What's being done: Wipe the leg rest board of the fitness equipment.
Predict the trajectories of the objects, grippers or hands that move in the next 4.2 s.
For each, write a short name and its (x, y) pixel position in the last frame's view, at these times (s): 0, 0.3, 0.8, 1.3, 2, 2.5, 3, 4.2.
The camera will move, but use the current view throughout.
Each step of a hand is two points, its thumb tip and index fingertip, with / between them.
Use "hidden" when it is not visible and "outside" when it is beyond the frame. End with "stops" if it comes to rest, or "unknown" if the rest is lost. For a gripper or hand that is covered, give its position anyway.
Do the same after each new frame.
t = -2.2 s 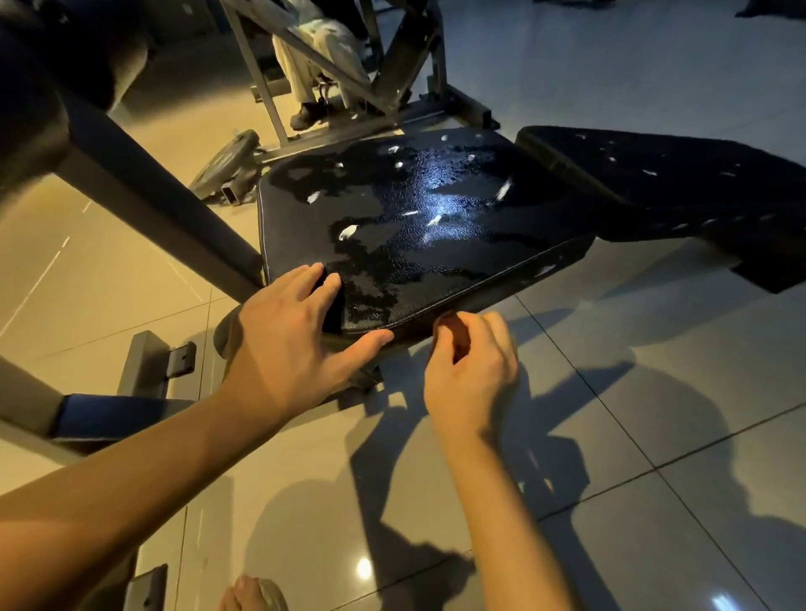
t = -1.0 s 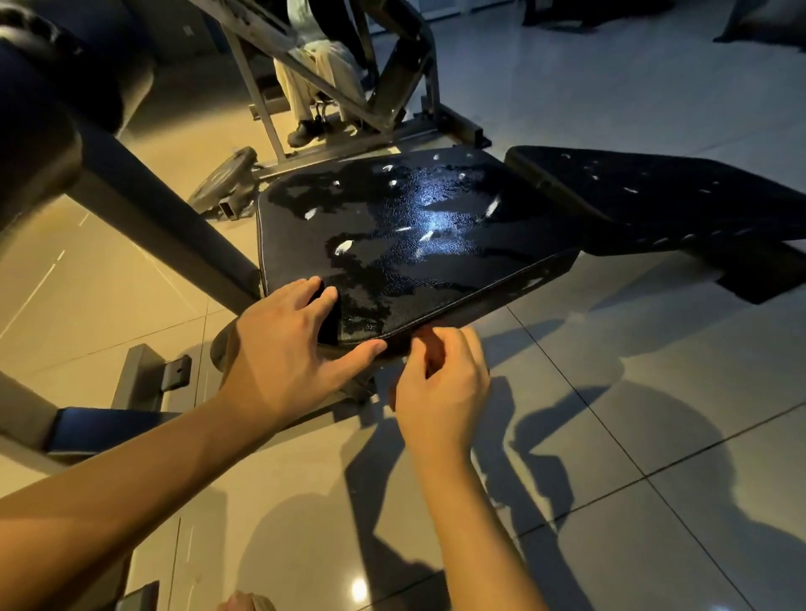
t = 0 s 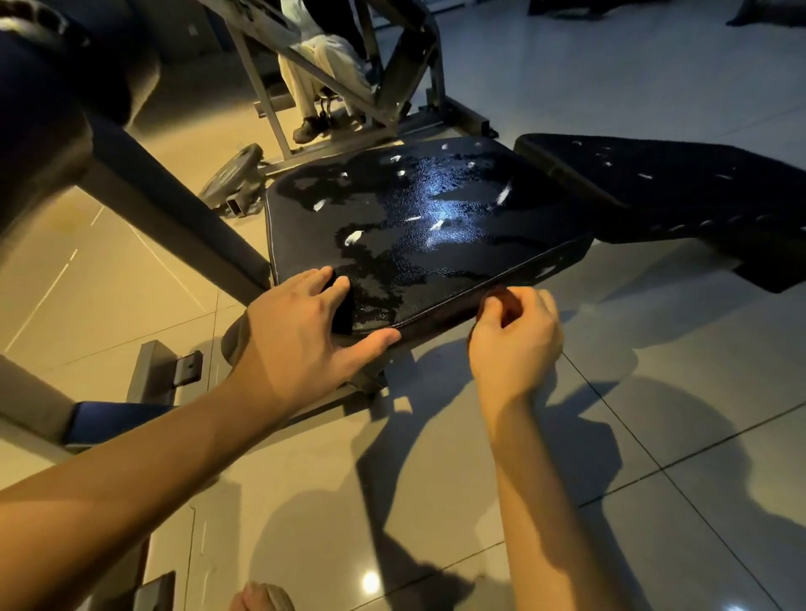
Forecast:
reddish-brown cloth: (502, 306) (428, 352) (449, 343) (419, 358) (398, 396) (375, 380) (408, 360) (554, 287)
left hand: (395, 330)/(338, 298) (387, 330)/(342, 278) (372, 328)/(343, 280) (370, 328)/(342, 279) (372, 328)/(343, 278) (372, 315)/(334, 288) (386, 292)/(341, 294) (496, 268)/(478, 230)
right hand: (497, 302)/(495, 297) (416, 342)/(418, 334) (443, 332)/(444, 331) (407, 343)/(411, 348) (429, 345)/(432, 349) (399, 349)/(402, 354) (437, 335)/(448, 331) (561, 270)/(560, 263)

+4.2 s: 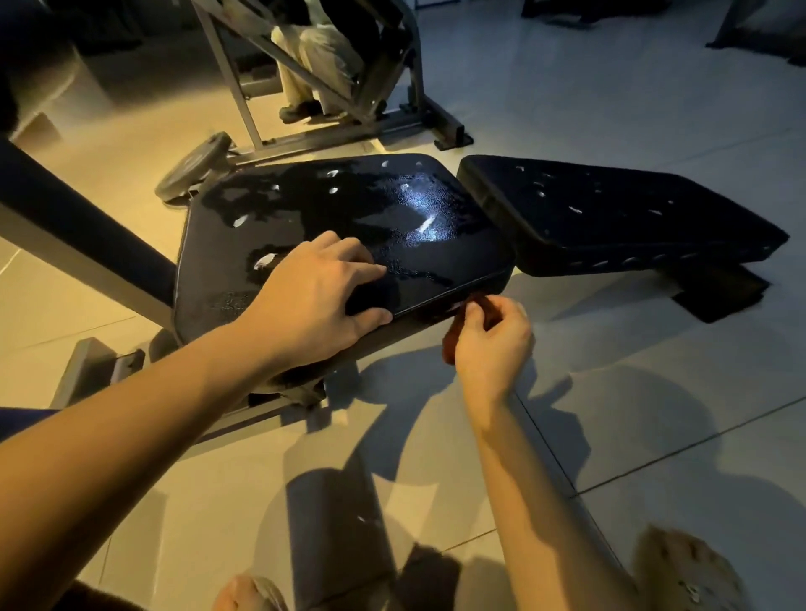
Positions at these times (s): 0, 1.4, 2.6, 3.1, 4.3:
reddish-brown cloth: (466, 321) (471, 314) (492, 307) (468, 315) (448, 316)
left hand: (393, 307)/(386, 263) (411, 312)/(405, 278) stops
right hand: (473, 306)/(474, 298) (471, 306)/(476, 300) (493, 305)/(493, 299) (460, 308)/(461, 305) (443, 306)/(445, 301)

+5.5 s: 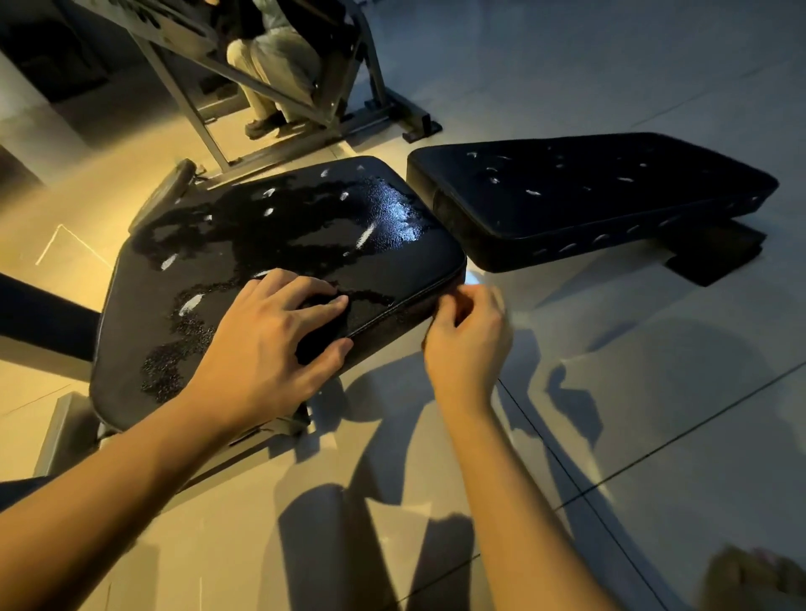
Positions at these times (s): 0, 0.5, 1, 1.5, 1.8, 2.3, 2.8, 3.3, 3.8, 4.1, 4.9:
reddish-brown cloth: (460, 304) (397, 338) (363, 364) (373, 366) (471, 294) (467, 300) (490, 291) (392, 339) (439, 301) (361, 375) (447, 329)
left hand: (350, 341)/(344, 302) (348, 340)/(345, 301) (349, 341)/(345, 302) (347, 341)/(345, 301) (347, 341)/(344, 303) (348, 337)/(345, 300) (350, 339)/(346, 300) (349, 340)/(347, 300) (346, 338)/(346, 302) (333, 327)/(347, 302) (321, 329)/(345, 307)
right hand: (446, 300)/(446, 295) (391, 329)/(394, 324) (359, 352)/(361, 340) (363, 354)/(366, 344) (462, 288)/(465, 285) (449, 289)/(453, 287) (508, 263)/(523, 258) (401, 319)/(415, 313) (440, 289)/(458, 287) (386, 342)/(395, 339) (466, 313)/(474, 313)

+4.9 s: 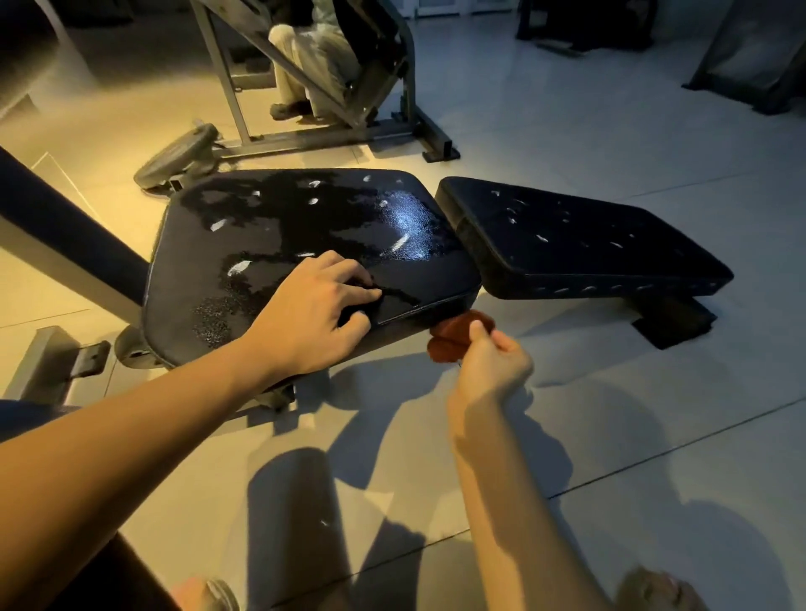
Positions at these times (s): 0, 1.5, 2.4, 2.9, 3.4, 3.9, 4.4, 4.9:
reddish-brown cloth: (455, 336) (278, 232) (277, 242) (265, 247) (231, 204) (207, 206) (214, 216) (229, 201)
left hand: (361, 313)/(378, 299) (191, 237)/(172, 246) (221, 341)/(180, 318) (229, 342)/(185, 312) (225, 358)/(165, 293) (228, 357)/(162, 289) (228, 356)/(167, 284) (228, 355)/(167, 283)
right hand: (474, 326)/(480, 328) (235, 195)/(235, 203) (266, 224)/(251, 215) (257, 241)/(240, 230) (228, 203)/(218, 201) (201, 206)/(193, 208) (203, 216)/(195, 220) (224, 200)/(220, 205)

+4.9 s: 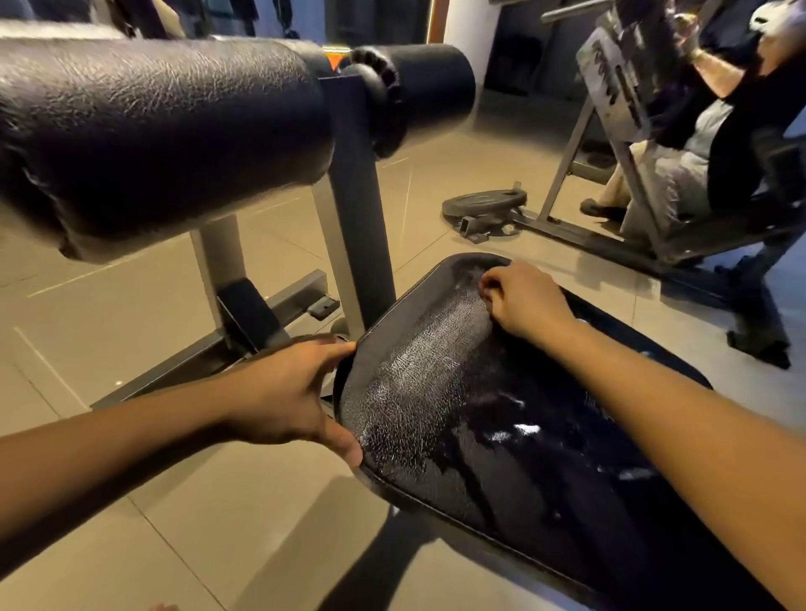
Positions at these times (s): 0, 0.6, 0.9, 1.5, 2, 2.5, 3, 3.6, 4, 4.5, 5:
reddish-brown cloth: (487, 289) (500, 290) (411, 349) (485, 299) (454, 319) (435, 341) (411, 398) (384, 397) (459, 268) (456, 277) (409, 331)
right hand: (484, 286)/(478, 286) (498, 283)/(493, 277) (415, 346)/(396, 332) (480, 295)/(475, 302) (457, 317)/(451, 332) (433, 336)/(423, 328) (408, 392)/(396, 382) (384, 387)/(375, 379) (461, 259)/(462, 263) (452, 271)/(449, 270) (410, 320)/(401, 313)

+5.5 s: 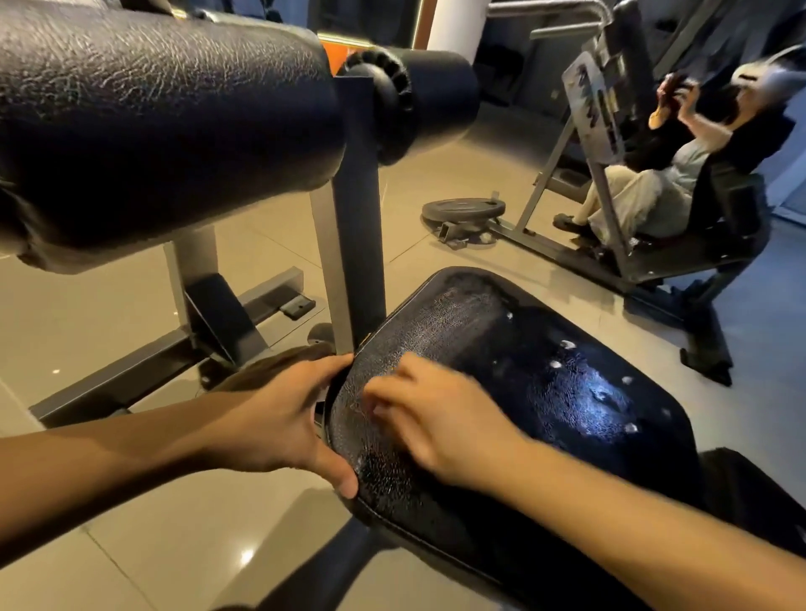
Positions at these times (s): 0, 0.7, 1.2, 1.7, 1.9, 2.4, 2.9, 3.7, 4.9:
reddish-brown cloth: (379, 408) (477, 318) (488, 327) (508, 313) (438, 341) (456, 338) (464, 345) (403, 403) (499, 319)
right hand: (380, 405)/(364, 389) (473, 312)/(465, 303) (482, 322)/(475, 309) (509, 308)/(502, 301) (437, 338)/(426, 324) (453, 334)/(445, 324) (460, 342)/(452, 330) (390, 385)/(390, 374) (492, 304)/(492, 304)

